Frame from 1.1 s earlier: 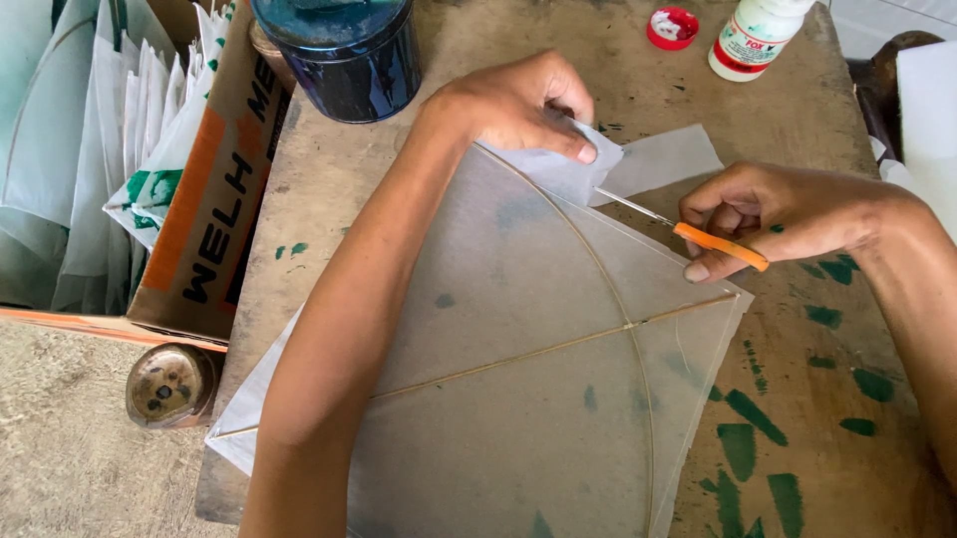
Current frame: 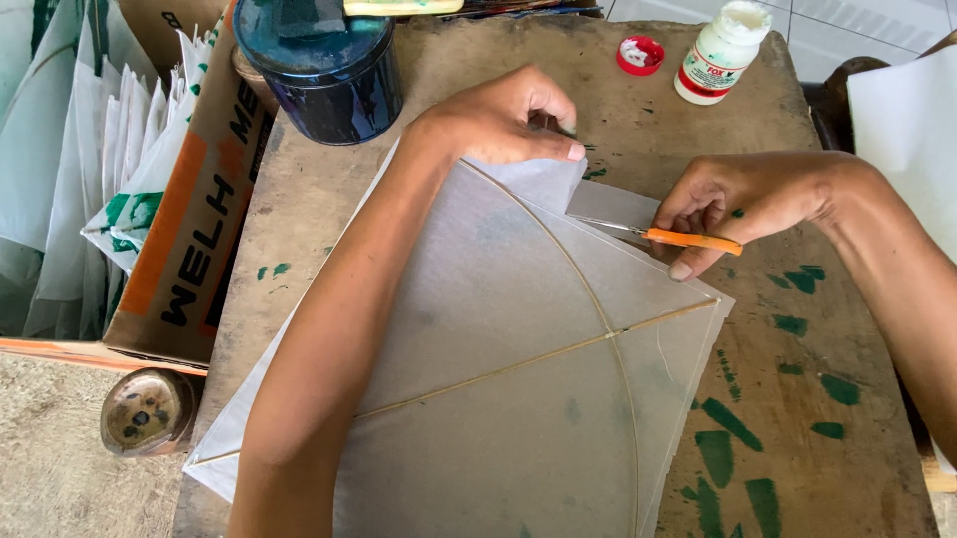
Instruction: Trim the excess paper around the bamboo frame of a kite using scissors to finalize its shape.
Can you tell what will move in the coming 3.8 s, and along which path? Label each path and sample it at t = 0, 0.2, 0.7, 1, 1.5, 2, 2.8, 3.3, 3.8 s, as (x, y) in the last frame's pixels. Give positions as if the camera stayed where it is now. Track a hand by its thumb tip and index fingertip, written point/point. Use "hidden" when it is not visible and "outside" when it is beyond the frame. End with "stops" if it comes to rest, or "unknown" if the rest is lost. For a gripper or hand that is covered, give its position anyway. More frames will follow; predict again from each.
orange-handled scissors: (665, 236) (659, 233) (677, 208) (693, 188) (666, 215) (671, 220) (631, 234) (606, 233) (604, 229)
right hand: (669, 282)/(700, 273) (668, 277)/(687, 273) (678, 250)/(670, 250) (692, 233)/(671, 220) (669, 264)/(652, 253) (678, 261)/(662, 256) (633, 271)/(648, 273) (604, 268)/(642, 260) (603, 266)/(638, 259)

